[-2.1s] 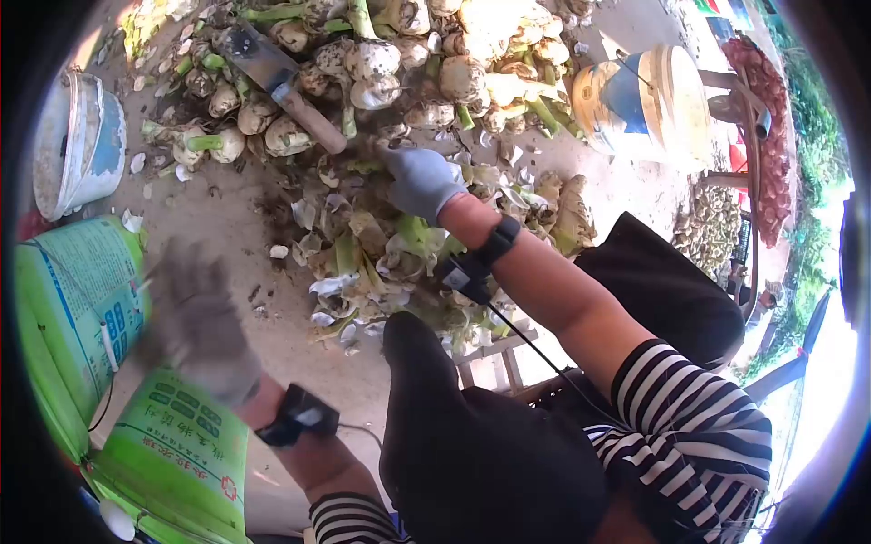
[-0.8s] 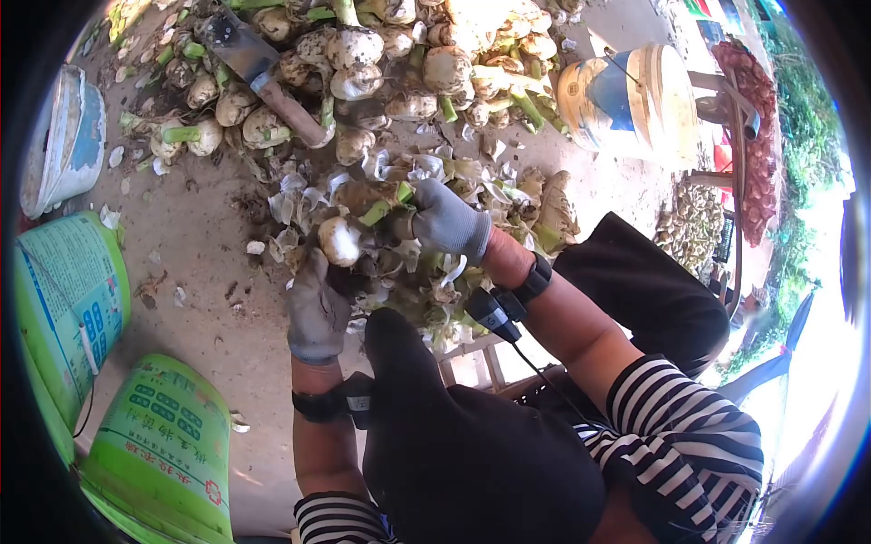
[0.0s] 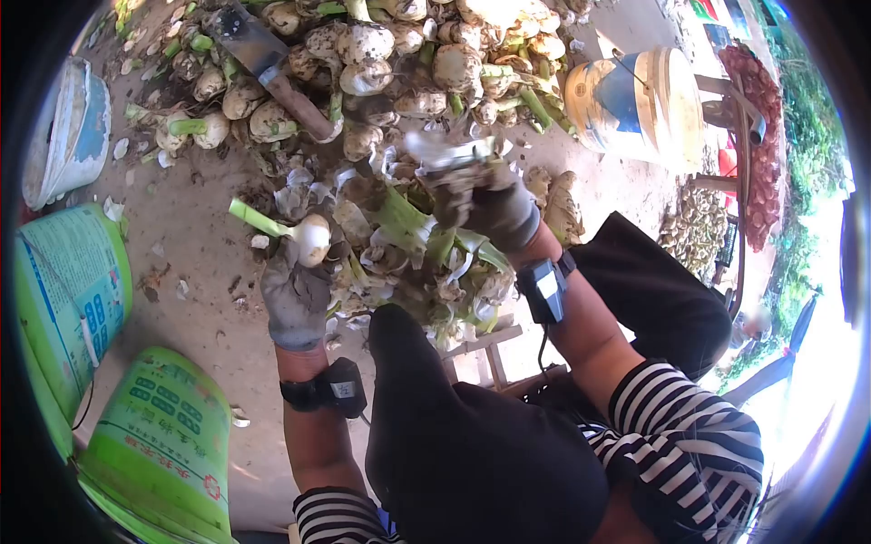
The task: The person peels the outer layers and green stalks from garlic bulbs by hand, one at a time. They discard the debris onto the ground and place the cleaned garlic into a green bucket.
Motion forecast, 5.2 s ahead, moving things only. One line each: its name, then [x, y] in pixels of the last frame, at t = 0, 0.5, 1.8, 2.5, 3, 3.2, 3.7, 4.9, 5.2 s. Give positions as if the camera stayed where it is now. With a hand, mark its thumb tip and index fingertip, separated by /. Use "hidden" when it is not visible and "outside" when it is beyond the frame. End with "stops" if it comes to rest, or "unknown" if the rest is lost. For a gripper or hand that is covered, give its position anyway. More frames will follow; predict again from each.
garlic bulb with green stalk: [310, 239] [319, 262] [294, 232] [315, 248] [287, 254] [311, 236] [299, 245] hidden hidden
garlic bulb with green stalk: [361, 140] [361, 140] [361, 140] [361, 140] [361, 140] [361, 140] [361, 140] [374, 136] [325, 205]
left hand: [286, 245]/[299, 217] [300, 250]/[306, 221] [264, 242]/[271, 225] [289, 252]/[292, 226] [251, 268]/[263, 237] [269, 252]/[285, 222] [263, 241]/[272, 214] [378, 155]/[366, 130] [334, 198]/[331, 178]
right hand: [446, 190]/[423, 182] [349, 243]/[354, 234] [363, 230]/[346, 221] [372, 208]/[370, 207] [369, 202]/[364, 206] [347, 249]/[343, 235] [365, 203]/[349, 187] [431, 258]/[432, 254] [408, 159]/[404, 157]

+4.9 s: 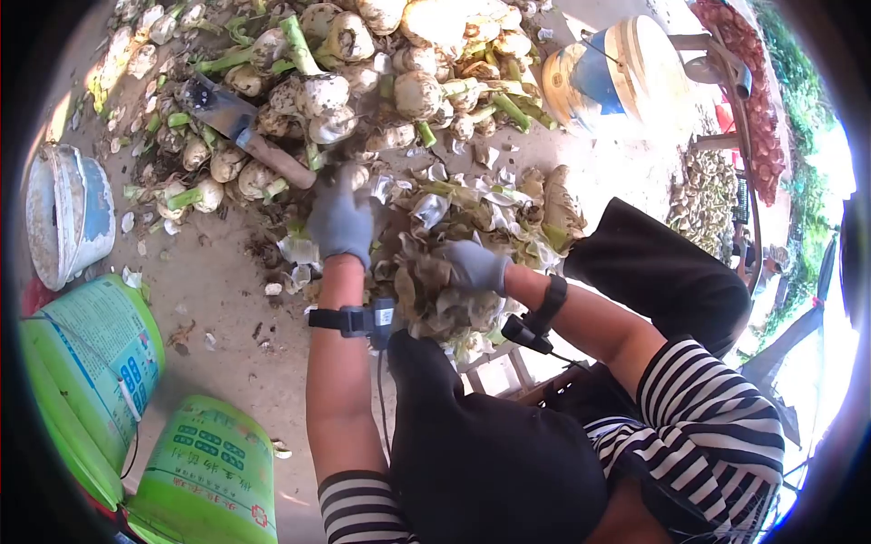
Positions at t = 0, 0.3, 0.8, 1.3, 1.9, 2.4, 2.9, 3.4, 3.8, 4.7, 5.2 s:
garlic bulb with green stalk: [354, 178] [321, 252] [375, 243] [357, 251] [335, 255] [321, 264] [301, 275] [313, 248] [316, 250] hidden hidden
large garlic bulb with thick stalk: [260, 181] [260, 181] [260, 181] [260, 181] [260, 181] [260, 181] [260, 181] [260, 181] [260, 181] [260, 181] [342, 281]
left hand: [363, 194]/[346, 172] [329, 242]/[323, 224] [395, 257]/[372, 221] [349, 265]/[350, 238] [317, 248]/[328, 234] [292, 264]/[295, 246] [267, 277]/[285, 256] [280, 246]/[301, 222] [285, 255]/[295, 235] [272, 189]/[249, 166] [359, 292]/[315, 261]
right hand: [432, 281]/[434, 276] [391, 193]/[388, 190] [370, 221]/[372, 222] [394, 239]/[384, 233] [397, 279]/[377, 265] [390, 269]/[391, 252] [423, 262]/[380, 244] [348, 264]/[351, 271] [360, 263]/[359, 246] [361, 253]/[375, 251] [340, 250]/[334, 232]

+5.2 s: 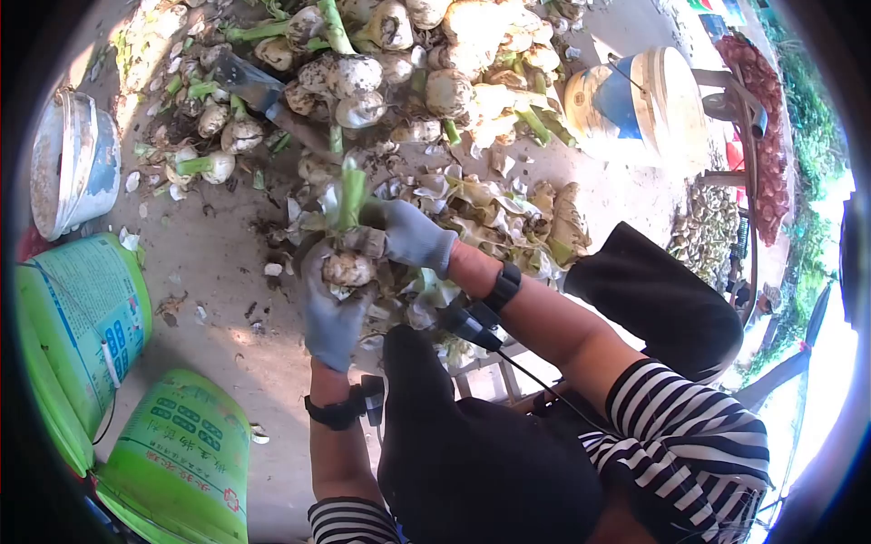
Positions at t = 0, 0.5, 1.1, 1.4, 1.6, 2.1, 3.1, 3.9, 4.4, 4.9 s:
large garlic bulb with thick stalk: [348, 268] [333, 250] [314, 245] [318, 251] [332, 260] [302, 265] [316, 275] [309, 277] [294, 285] [313, 281]
left hand: [365, 281]/[325, 244] [324, 286]/[327, 237] [285, 244]/[298, 226] [293, 253]/[287, 237] [316, 267]/[304, 245] [259, 270]/[273, 241] [272, 261]/[292, 239] [258, 274]/[273, 249] [238, 283]/[258, 267] [271, 278]/[271, 255]
right hand: [353, 236]/[347, 217] [389, 239]/[376, 233] [411, 281]/[393, 272] [378, 255]/[379, 242] [364, 251]/[371, 244] [395, 243]/[381, 230] [346, 277]/[350, 273] [364, 246]/[370, 246] [381, 247]/[380, 242] [362, 248]/[367, 245]

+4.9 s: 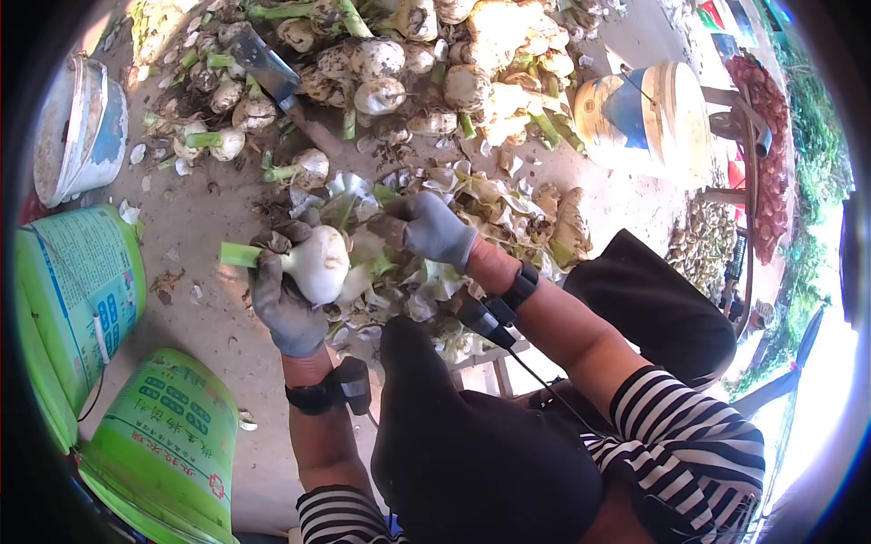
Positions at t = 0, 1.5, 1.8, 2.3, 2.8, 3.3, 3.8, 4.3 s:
large garlic bulb with thick stalk: [318, 264] [325, 275] [321, 270] [362, 244] [331, 232] [331, 244] [228, 284] [148, 267]
left hand: [277, 256]/[279, 233] [274, 264]/[285, 243] [269, 256]/[287, 252] [311, 237]/[344, 223] [291, 257]/[301, 229] [291, 284]/[281, 227] [211, 284]/[220, 246] [131, 329]/[120, 269]
right hand: [372, 233]/[375, 231] [364, 266]/[364, 257] [364, 254]/[373, 245] [389, 239]/[381, 228] [367, 234]/[356, 214] [367, 224]/[356, 206] [358, 241]/[349, 213] [336, 297]/[327, 284]

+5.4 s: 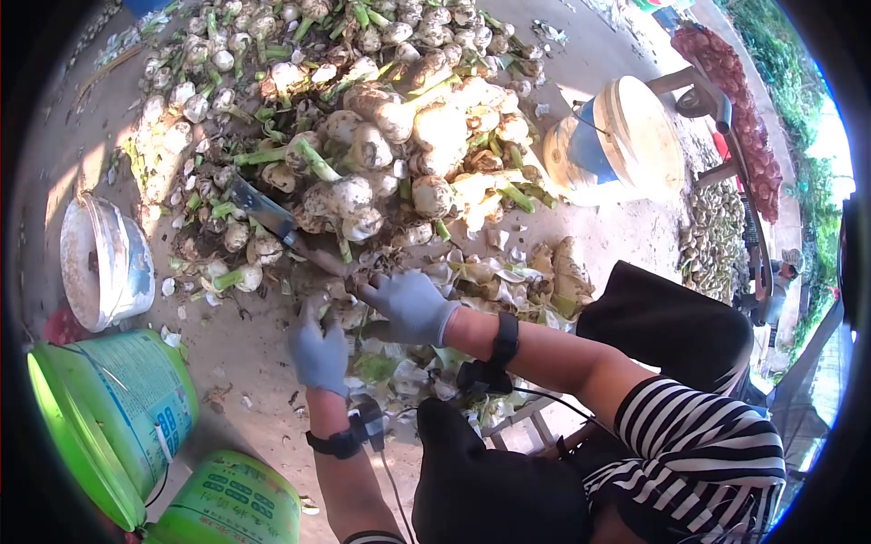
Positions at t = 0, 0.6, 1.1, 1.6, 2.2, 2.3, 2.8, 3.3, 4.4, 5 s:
small garlic bulb with green stalk: [327, 302] [371, 348] [367, 343] [376, 348] [375, 355] [379, 350] [354, 349] [320, 357] [338, 362] [322, 362]
left hand: [333, 314]/[325, 297] [391, 363]/[359, 326] [376, 356]/[350, 326] [391, 366]/[356, 336] [358, 348]/[347, 329] [371, 348]/[354, 329] [331, 350]/[327, 336] [294, 370]/[299, 349] [304, 362]/[312, 347] [285, 365]/[298, 348]
right hand: [376, 324]/[375, 300] [391, 329]/[384, 324] [375, 329]/[371, 321] [395, 337]/[378, 325] [420, 346]/[408, 340] [419, 345]/[408, 339] [410, 353]/[405, 339] [408, 345]/[397, 344] [374, 370]/[369, 358] [381, 369]/[378, 363]

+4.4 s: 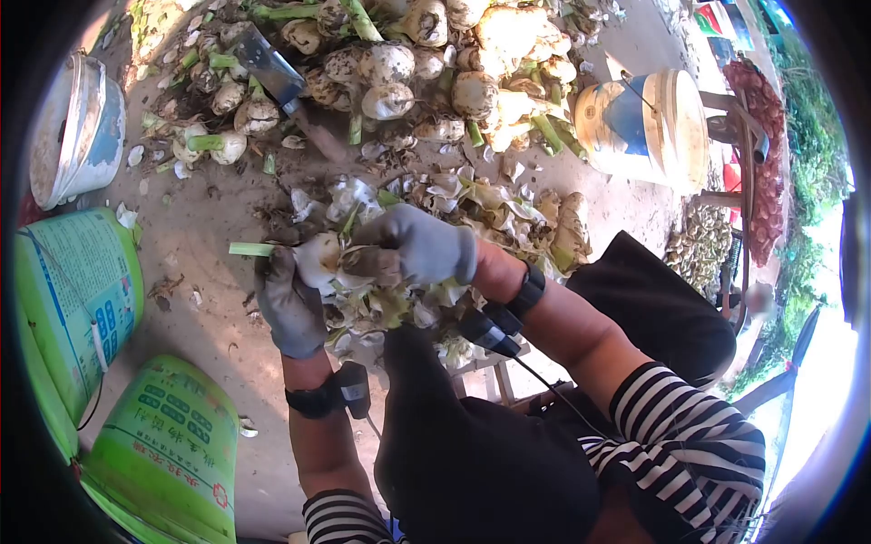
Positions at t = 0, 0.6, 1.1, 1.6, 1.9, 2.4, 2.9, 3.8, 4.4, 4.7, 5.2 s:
small garlic bulb with green stalk: [317, 260] [294, 258] [307, 248] [124, 434] hidden hidden hidden hidden hidden hidden hidden
garlic bulb with long green stalk: [229, 147] [229, 147] [229, 147] [229, 147] [229, 147] [317, 226] [362, 275] [376, 237] [342, 235] [339, 251] [322, 268]
left hand: [278, 252]/[291, 235] [251, 255]/[271, 235] [272, 234]/[294, 218] [137, 409]/[111, 361] [193, 194]/[165, 170] [350, 223]/[323, 181] [377, 298]/[357, 225] [294, 232]/[325, 212] [320, 237]/[309, 210] [296, 248]/[301, 216] [290, 254]/[289, 218]
right hand: [372, 273]/[363, 258] [385, 272]/[378, 266] [338, 268]/[341, 259] [395, 271]/[375, 248] [380, 288]/[379, 274] [355, 233]/[348, 204] [393, 239]/[380, 234] [437, 260]/[404, 248] [395, 242]/[395, 225] [388, 244]/[386, 238] [357, 260]/[359, 245]

